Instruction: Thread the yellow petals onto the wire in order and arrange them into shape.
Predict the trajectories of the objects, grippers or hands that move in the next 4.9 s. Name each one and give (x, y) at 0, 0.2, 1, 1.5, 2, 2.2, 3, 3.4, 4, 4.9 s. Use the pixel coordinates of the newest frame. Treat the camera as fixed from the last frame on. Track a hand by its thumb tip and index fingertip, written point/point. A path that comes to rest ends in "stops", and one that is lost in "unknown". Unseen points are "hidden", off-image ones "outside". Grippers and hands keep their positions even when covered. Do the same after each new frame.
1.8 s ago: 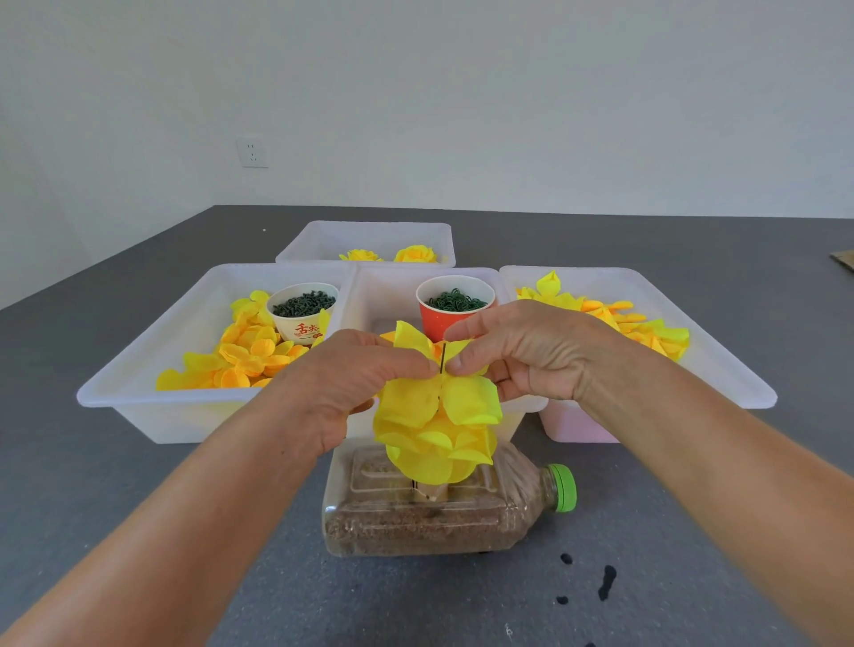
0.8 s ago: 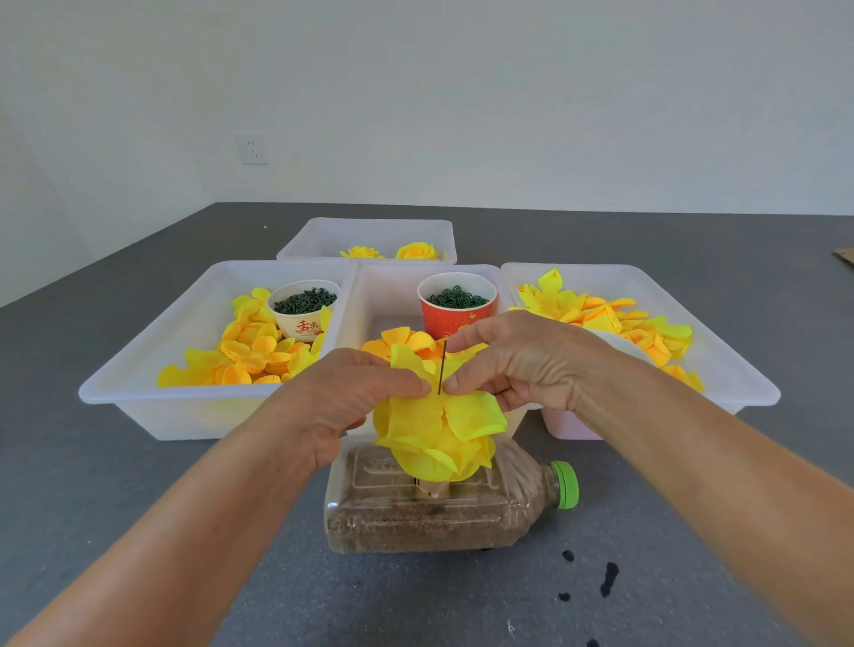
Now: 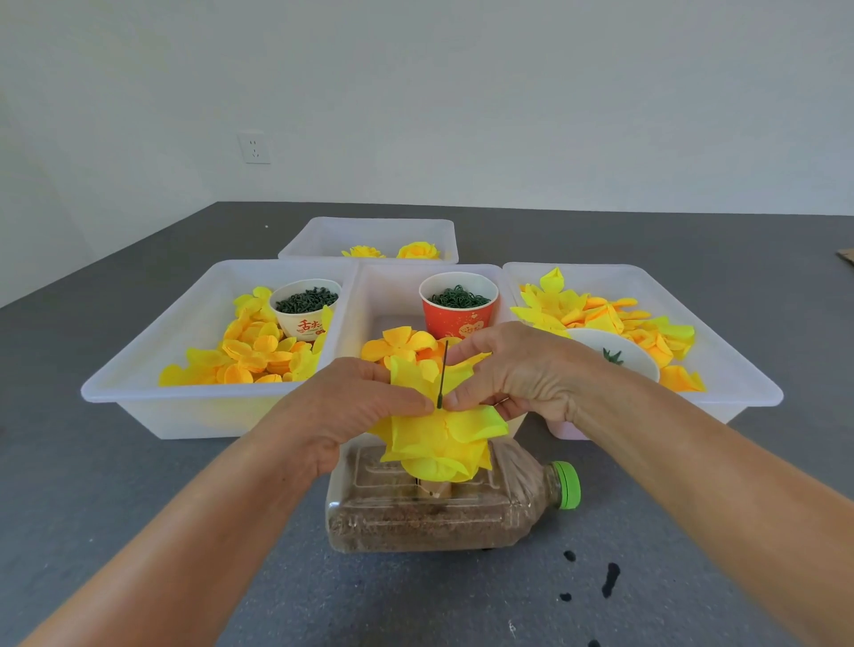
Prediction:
green star-shaped calyx: hidden hidden hidden hidden hidden hidden hidden hidden (602, 357) (550, 306)
left hand: (434, 408)/(429, 397) (434, 409)/(426, 399) (435, 407)/(439, 392) (432, 410)/(435, 406) (439, 421)/(439, 408) (437, 424)/(437, 411) (464, 407)/(461, 384) (463, 406)/(457, 387) (467, 406)/(461, 387) (458, 325)/(462, 345)
right hand: (444, 412)/(433, 363) (440, 412)/(432, 366) (429, 419)/(432, 401) (426, 422)/(432, 405) (427, 418)/(436, 406) (430, 416)/(435, 405) (592, 376)/(596, 368) (599, 358)/(601, 362) (612, 358)/(602, 360) (557, 304)/(559, 294)

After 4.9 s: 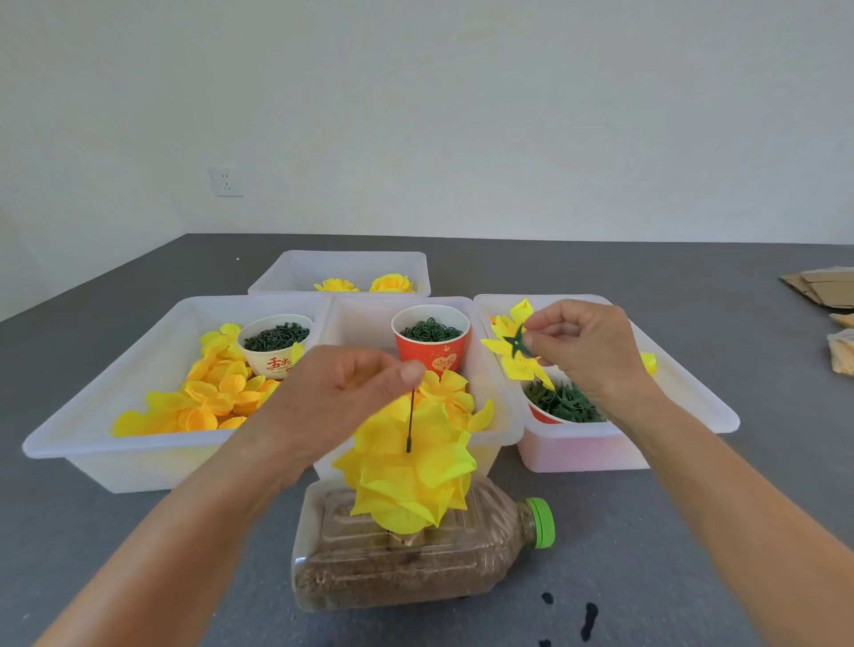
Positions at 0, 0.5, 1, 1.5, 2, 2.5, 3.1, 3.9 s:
green star-shaped calyx: (518, 343) (411, 336) (416, 343) (417, 366) (415, 392) (414, 396) (410, 394) (410, 435)
left hand: (424, 371)/(430, 388) (420, 350)/(424, 332) (394, 330)/(395, 343) (395, 355)/(406, 366) (415, 378)/(409, 392) (415, 391)/(406, 399) (406, 386)/(403, 400) (406, 423)/(399, 429)
right hand: (525, 340)/(525, 331) (418, 337)/(419, 330) (418, 334)/(416, 348) (430, 374)/(418, 357) (411, 394)/(408, 379) (412, 398)/(412, 388) (413, 393)/(400, 380) (404, 438)/(401, 418)

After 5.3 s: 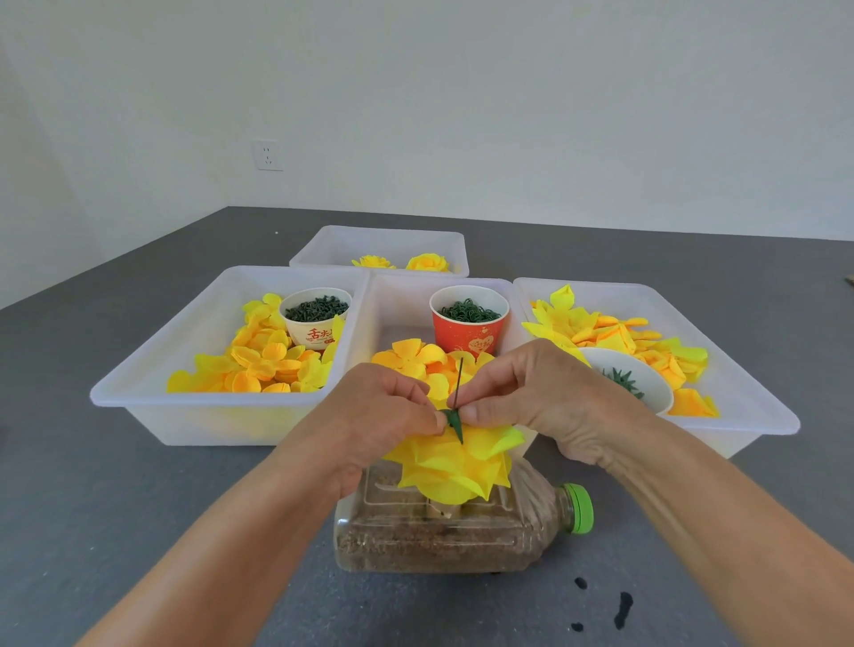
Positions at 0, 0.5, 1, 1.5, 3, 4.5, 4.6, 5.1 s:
right hand: (455, 420)/(445, 405) (450, 424)/(443, 410) (443, 420)/(444, 419) (449, 425)/(444, 421) (445, 427)/(447, 426) (440, 425)/(444, 427) (437, 427)/(447, 426) (439, 432)/(452, 434)

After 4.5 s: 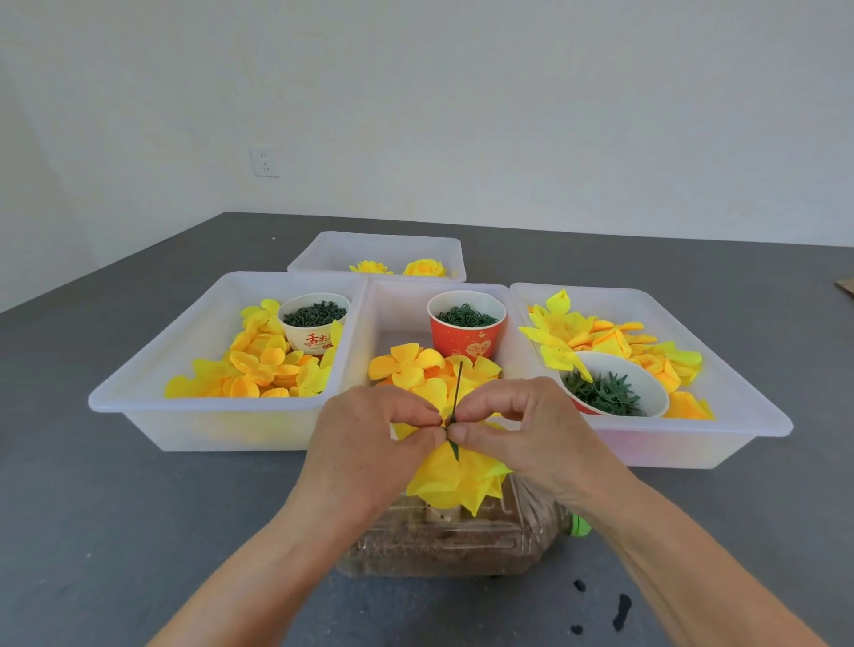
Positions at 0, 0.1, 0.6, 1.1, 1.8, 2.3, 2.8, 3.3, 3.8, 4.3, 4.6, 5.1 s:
yellow fabric rose: (456, 463) (456, 462) (456, 461) (453, 459) (448, 461) (448, 460) (441, 460) (441, 454) (440, 432) (449, 431) (450, 427) (442, 430)
green star-shaped calyx: (451, 432) (451, 433) (451, 433) (451, 430) (448, 428) (449, 425) (448, 442) (448, 437) (451, 412) (458, 411) (460, 408) (452, 410)
left hand: (443, 422)/(449, 416) (444, 427)/(450, 417) (446, 428)/(452, 425) (442, 424)/(453, 420) (448, 427)/(454, 424) (446, 423)/(454, 416) (392, 472)/(401, 445) (436, 485)/(431, 480) (465, 480)/(445, 459) (462, 467)/(453, 459) (453, 467)/(462, 451) (461, 483)/(455, 457)
right hand: (440, 428)/(444, 429) (437, 431)/(447, 428) (439, 436)/(452, 437) (440, 432)/(452, 440) (441, 433)/(453, 440) (439, 430)/(452, 441) (435, 420)/(444, 436) (440, 412)/(443, 425) (443, 388)/(446, 399) (452, 388)/(452, 401) (455, 385)/(453, 396) (449, 389)/(453, 400)

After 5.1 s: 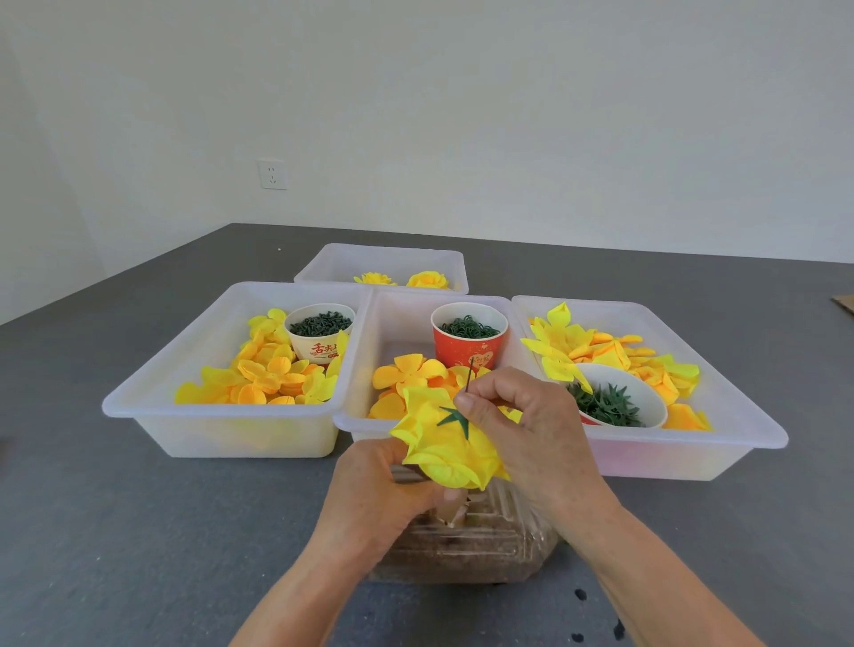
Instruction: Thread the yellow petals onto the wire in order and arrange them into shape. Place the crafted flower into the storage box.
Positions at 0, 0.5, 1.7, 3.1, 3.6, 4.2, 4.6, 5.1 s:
yellow fabric rose: (447, 438) (449, 437) (501, 310) (513, 265) (476, 281) (471, 287) (457, 301) (450, 290)
left hand: (464, 490)/(459, 464) (464, 496)/(453, 480) (466, 459)/(459, 453) (465, 254)/(474, 274) (437, 258)/(441, 261) (442, 298)/(445, 301) (419, 308)/(426, 308) (412, 291)/(417, 297)
right hand: (454, 397)/(457, 408) (452, 396)/(457, 406) (515, 277)/(515, 283) (497, 292)/(483, 283) (470, 309)/(464, 294) (470, 305)/(461, 305) (453, 320)/(449, 319) (440, 319)/(439, 307)

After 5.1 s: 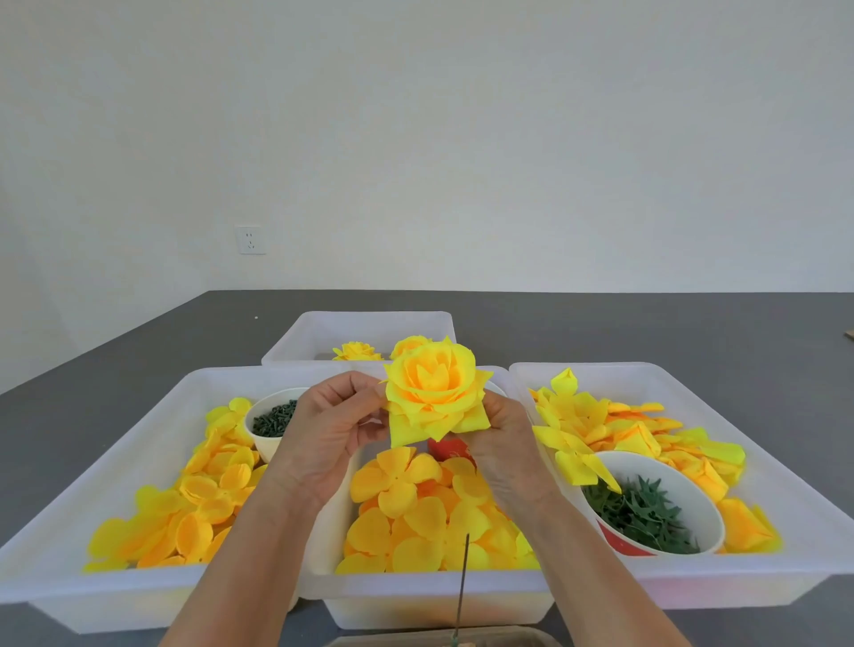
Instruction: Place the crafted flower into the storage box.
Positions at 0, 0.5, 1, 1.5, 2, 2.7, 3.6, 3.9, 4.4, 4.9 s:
yellow fabric rose: (435, 387) (451, 385) (441, 396) (439, 400) (445, 397) (445, 397) (442, 393) (444, 393) (434, 408) (433, 414)
left hand: (387, 392)/(394, 400) (413, 405)/(414, 416) (402, 417)/(402, 422) (397, 396)/(403, 411) (392, 389)/(393, 413) (404, 409)/(398, 426) (388, 388)/(403, 402) (388, 395)/(403, 402) (387, 405)/(396, 406) (392, 396)/(400, 405)
right hand: (425, 424)/(422, 408) (446, 406)/(445, 408) (458, 408)/(443, 411) (452, 417)/(446, 425) (450, 409)/(446, 417) (449, 415)/(449, 425) (440, 412)/(435, 422) (442, 414)/(435, 418) (430, 438)/(432, 429) (432, 437)/(428, 435)

